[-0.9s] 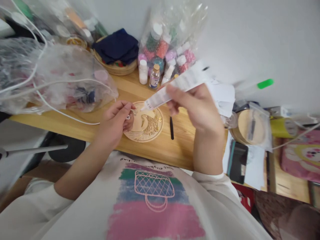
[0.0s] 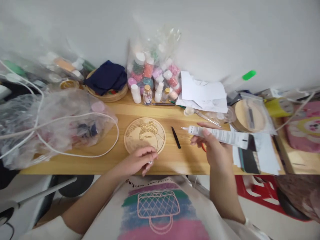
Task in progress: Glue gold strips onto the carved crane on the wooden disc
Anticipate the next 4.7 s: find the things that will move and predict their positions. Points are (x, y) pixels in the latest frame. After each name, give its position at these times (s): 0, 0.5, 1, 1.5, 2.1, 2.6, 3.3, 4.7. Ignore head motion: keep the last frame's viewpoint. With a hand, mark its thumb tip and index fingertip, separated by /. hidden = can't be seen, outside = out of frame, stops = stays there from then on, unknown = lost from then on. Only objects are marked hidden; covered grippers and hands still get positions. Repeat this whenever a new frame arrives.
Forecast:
white glue tube: (220, 136) (186, 117) (177, 119) (174, 119) stops
small white glue cap: (150, 162) (148, 132) (145, 108) (144, 108) stops
left hand: (159, 154)/(154, 161) (155, 106)/(154, 110) (153, 103)/(151, 107) (153, 104)/(152, 109) (154, 108)/(154, 113) (154, 109)/(154, 113) (154, 108)/(154, 113) (154, 106)/(153, 111)
right hand: (202, 129)/(199, 126) (165, 115)/(171, 114) (159, 116)/(164, 119) (157, 119)/(161, 119) stops

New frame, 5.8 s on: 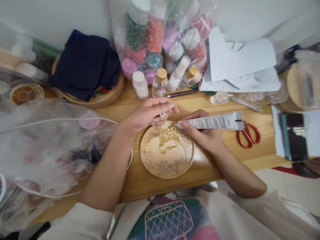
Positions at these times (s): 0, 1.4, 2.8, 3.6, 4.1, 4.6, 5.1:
white glue tube: (212, 122) (213, 123) (221, 117) (261, 118) outside outside outside
small white glue cap: (163, 115) (162, 115) (162, 115) (193, 116) hidden hidden hidden
left hand: (179, 105)/(176, 113) (178, 105)/(176, 113) (180, 106)/(176, 113) (204, 121)/(194, 118) unknown
right hand: (181, 123)/(186, 124) (182, 123)/(186, 124) (189, 118)/(192, 118) (278, 116)/(248, 117) unknown

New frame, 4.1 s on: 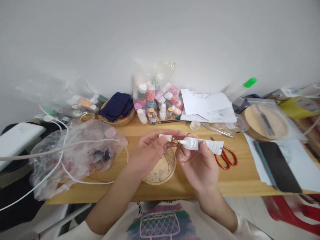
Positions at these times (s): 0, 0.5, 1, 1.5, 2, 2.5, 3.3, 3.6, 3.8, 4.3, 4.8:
white glue tube: (202, 145) (204, 145) (212, 148) (212, 148) (192, 145) (153, 131) stops
small white glue cap: (166, 137) (168, 139) (167, 138) (167, 137) (155, 143) (143, 137) (132, 131) stops
black tweezers: hidden hidden hidden hidden hidden (184, 149) (178, 173) (180, 158) (185, 156) (182, 145) (175, 147)
left hand: (169, 138)/(175, 133) (172, 140)/(178, 135) (172, 138)/(180, 134) (172, 138)/(179, 133) (171, 149)/(172, 136) (144, 136)/(145, 133) (171, 152)/(170, 159) (168, 148)/(167, 154) (171, 145)/(170, 151) (178, 182)/(181, 174) (176, 178)/(179, 175)
right hand: (200, 140)/(188, 139) (204, 141)/(193, 137) (203, 143)/(196, 139) (200, 144)/(192, 138) (172, 143)/(171, 140) (185, 150)/(185, 147) (171, 167)/(165, 163) (172, 166)/(169, 151) (174, 154)/(170, 148) (171, 145)/(170, 141) (166, 145)/(163, 144)

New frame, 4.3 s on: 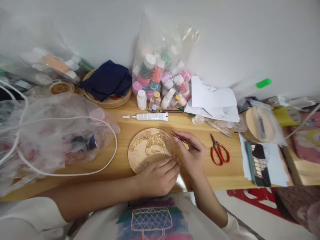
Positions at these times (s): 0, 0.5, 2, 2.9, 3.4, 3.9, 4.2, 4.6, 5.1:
black tweezers: (186, 141) (174, 140) stops
right hand: (175, 140)/(175, 136) (166, 138)/(164, 136) stops

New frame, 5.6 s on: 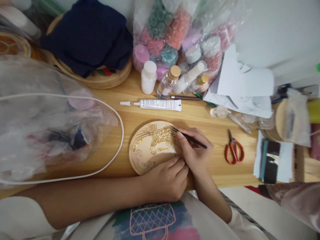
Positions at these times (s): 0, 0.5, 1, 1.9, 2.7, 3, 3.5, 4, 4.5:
black tweezers: (190, 138) (191, 138) (224, 126) (217, 125) (195, 144) (191, 143) (186, 142) stops
left hand: (187, 180)/(184, 175) (187, 180)/(186, 173) (185, 179)/(186, 172) (186, 179)/(187, 172) (155, 130)/(159, 125) (154, 131)/(160, 125) (152, 130)/(157, 126) stops
right hand: (179, 134)/(177, 132) (180, 134)/(179, 133) (210, 120)/(211, 119) (206, 120)/(206, 119) (183, 139)/(182, 136) (180, 138)/(178, 136) (175, 138)/(173, 135) (173, 138)/(172, 133) (172, 137)/(171, 133)

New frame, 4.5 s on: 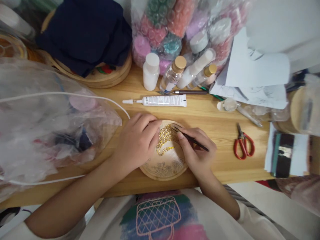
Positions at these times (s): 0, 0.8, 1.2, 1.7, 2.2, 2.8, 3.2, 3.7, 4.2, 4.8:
wooden disc with crane design: (163, 150) (163, 150) (163, 150) (165, 151) (166, 156) stops
left hand: (157, 128)/(162, 124) (157, 128)/(161, 124) (157, 128)/(162, 124) (157, 128)/(159, 126) (159, 130)/(158, 129) stops
right hand: (179, 135)/(177, 130) (180, 135)/(178, 131) (179, 136)/(178, 132) (184, 133)/(183, 130) (177, 138)/(175, 135) stops

